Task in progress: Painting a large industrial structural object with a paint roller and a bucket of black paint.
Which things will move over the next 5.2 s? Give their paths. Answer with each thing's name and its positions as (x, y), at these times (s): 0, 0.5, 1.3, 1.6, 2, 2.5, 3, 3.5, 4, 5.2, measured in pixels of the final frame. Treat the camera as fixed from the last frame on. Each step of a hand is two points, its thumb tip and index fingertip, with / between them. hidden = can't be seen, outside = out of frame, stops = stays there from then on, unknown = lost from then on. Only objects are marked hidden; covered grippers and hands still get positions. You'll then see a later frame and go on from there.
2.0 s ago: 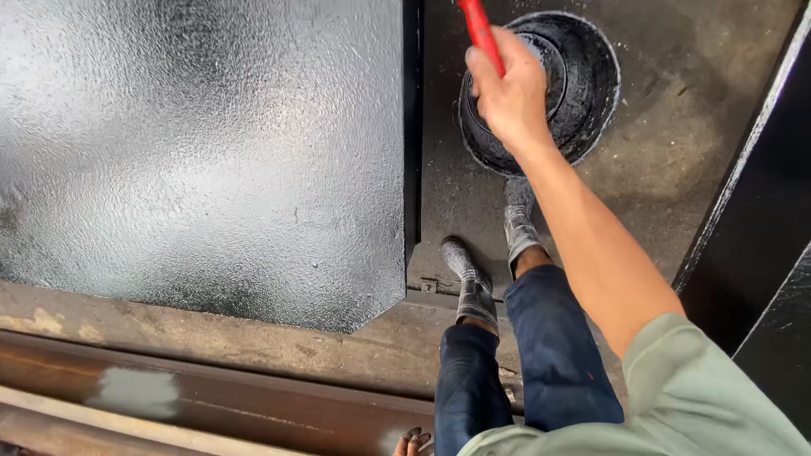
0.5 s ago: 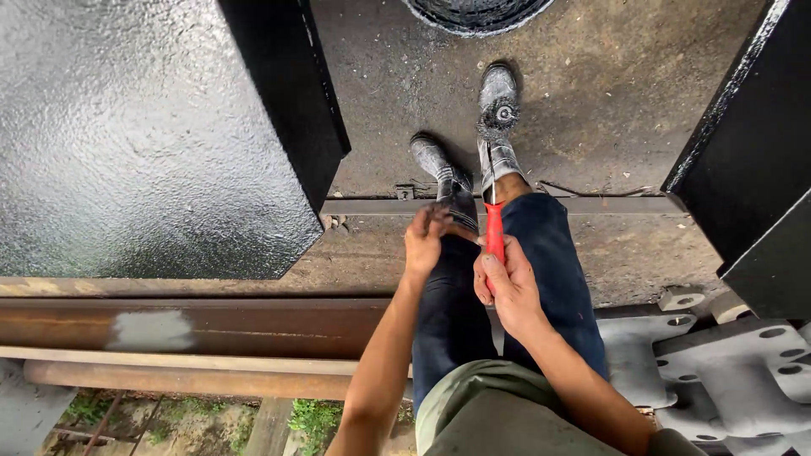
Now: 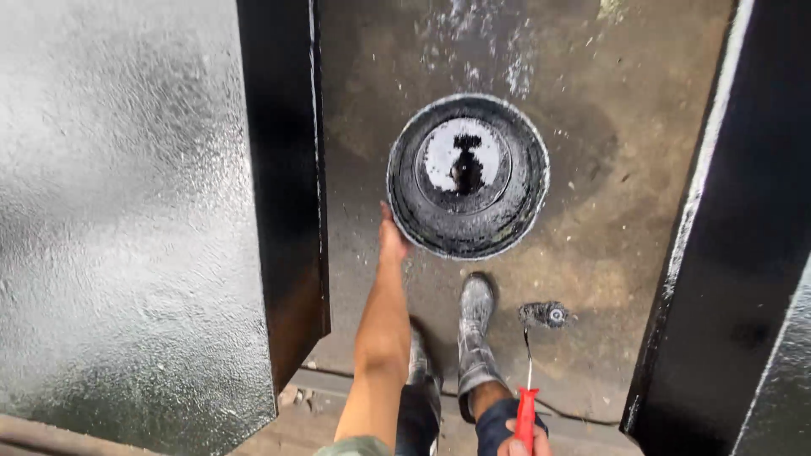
paint roller with red handle: (528, 386) (520, 378) outside outside (484, 419) (418, 261) (433, 213) (419, 300) (414, 298) (434, 333)
blue bucket of black paint: (468, 176) (475, 136) (472, 273) (415, 309) (384, 268) stops
left hand: (383, 201)/(405, 195) (441, 212)/(451, 217) (416, 263)/(439, 270) (372, 321)/(385, 328) (366, 344)/(373, 343) (375, 443)/(371, 427) (374, 441)/(367, 427) (384, 434)/(372, 422) (387, 436)/(374, 428) (383, 430)/(371, 423)
right hand: (523, 430)/(516, 427) (510, 441)/(509, 423) outside outside outside/(484, 455) (432, 282)/(436, 270) (427, 242)/(429, 240) (433, 327)/(445, 320) (422, 328)/(426, 320) (431, 361)/(421, 353)

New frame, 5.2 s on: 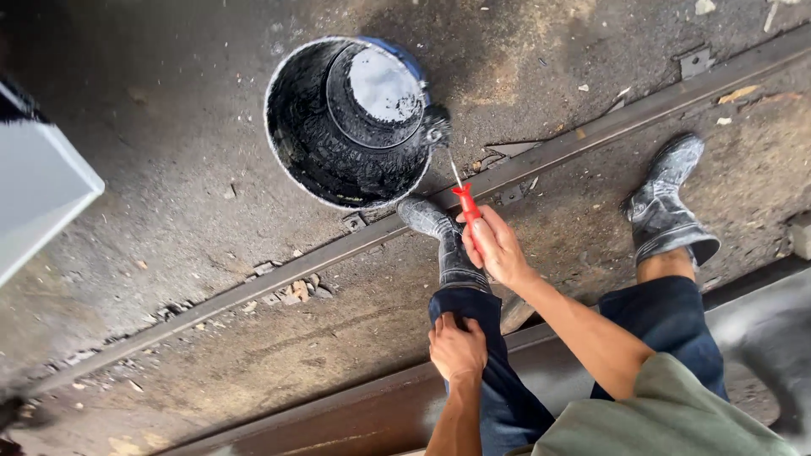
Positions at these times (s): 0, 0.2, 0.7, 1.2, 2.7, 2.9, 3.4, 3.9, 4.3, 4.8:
paint roller with red handle: (461, 189) (493, 178) outside hidden hidden outside (446, 197) (457, 160) (476, 125) (725, 3)
left hand: (466, 318)/(452, 317) (465, 321)/(450, 319) (455, 327)/(435, 326) (446, 334)/(424, 327) (450, 335)/(427, 332) (456, 338)/(434, 337) (470, 342)/(448, 340) (471, 334)/(449, 343) (468, 335)/(449, 339) (456, 345)/(432, 347)
right hand: (472, 220)/(459, 218) (488, 221)/(480, 191) outside unknown

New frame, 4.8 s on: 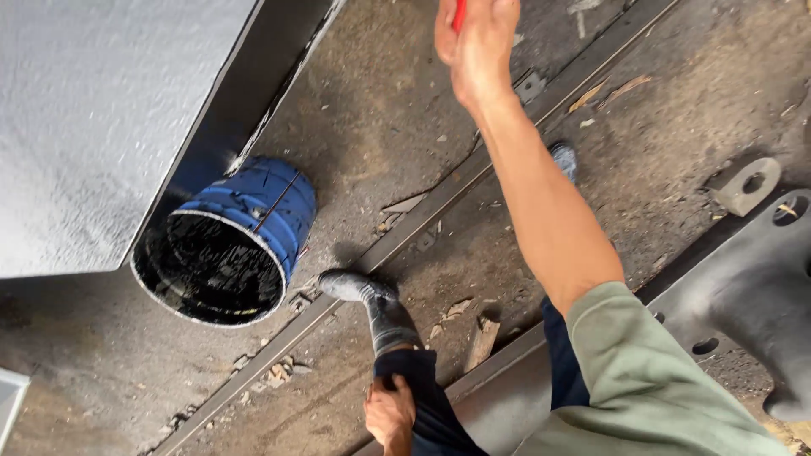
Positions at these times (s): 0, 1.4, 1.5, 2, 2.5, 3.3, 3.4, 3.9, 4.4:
paint roller with red handle: (459, 14) (321, 127) (300, 168) (308, 221) (335, 223) (303, 197) (307, 175) hidden hidden
left hand: (398, 373)/(380, 379) (407, 374)/(392, 378) (409, 374)/(394, 378) (404, 375)/(389, 379) (406, 369)/(394, 374) (407, 367)/(393, 363) (409, 362)/(393, 362) (401, 370)/(385, 373) (392, 375)/(373, 379)
right hand: outside/(460, 14) (314, 171)/(332, 129) (295, 211)/(311, 170) (311, 262)/(316, 229) (333, 255)/(338, 225) (290, 239)/(305, 208) (296, 216)/(311, 185) outside outside

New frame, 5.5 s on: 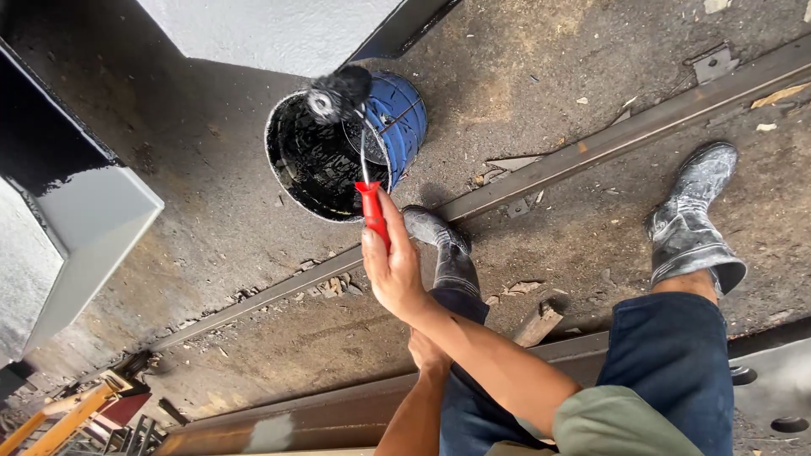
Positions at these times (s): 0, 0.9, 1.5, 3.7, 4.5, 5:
paint roller with red handle: (366, 184) outside hidden hidden (421, 146) (380, 195)
left hand: (449, 323)/(429, 316) (442, 318)/(425, 319) (443, 310)/(425, 309) (401, 332)/(389, 332) (437, 311)/(423, 313) (447, 308)/(439, 313)
right hand: (371, 234)/(381, 193) outside outside unknown

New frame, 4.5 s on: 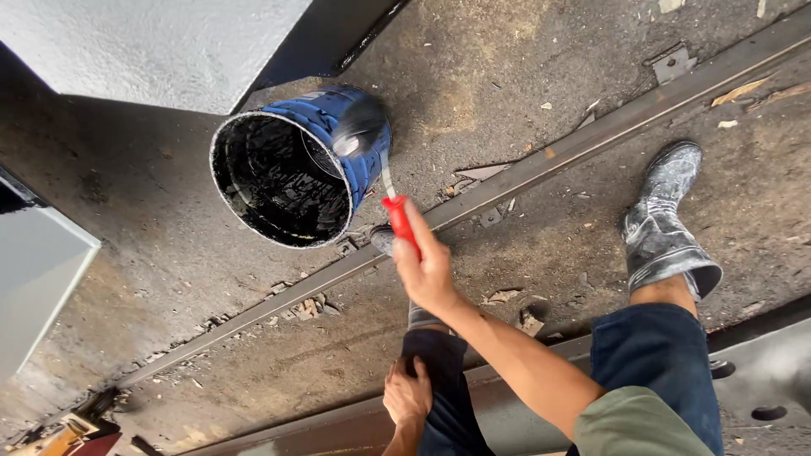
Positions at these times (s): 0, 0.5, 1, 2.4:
paint roller with red handle: (392, 199) (350, 249) hidden (341, 228)
left hand: (417, 356)/(403, 357) (427, 352)/(419, 357) (417, 369)/(410, 365) (426, 354)/(418, 355)
right hand: (400, 241)/(403, 200) (375, 273)/(363, 241) (365, 156)/(369, 153) (372, 237)/(380, 225)

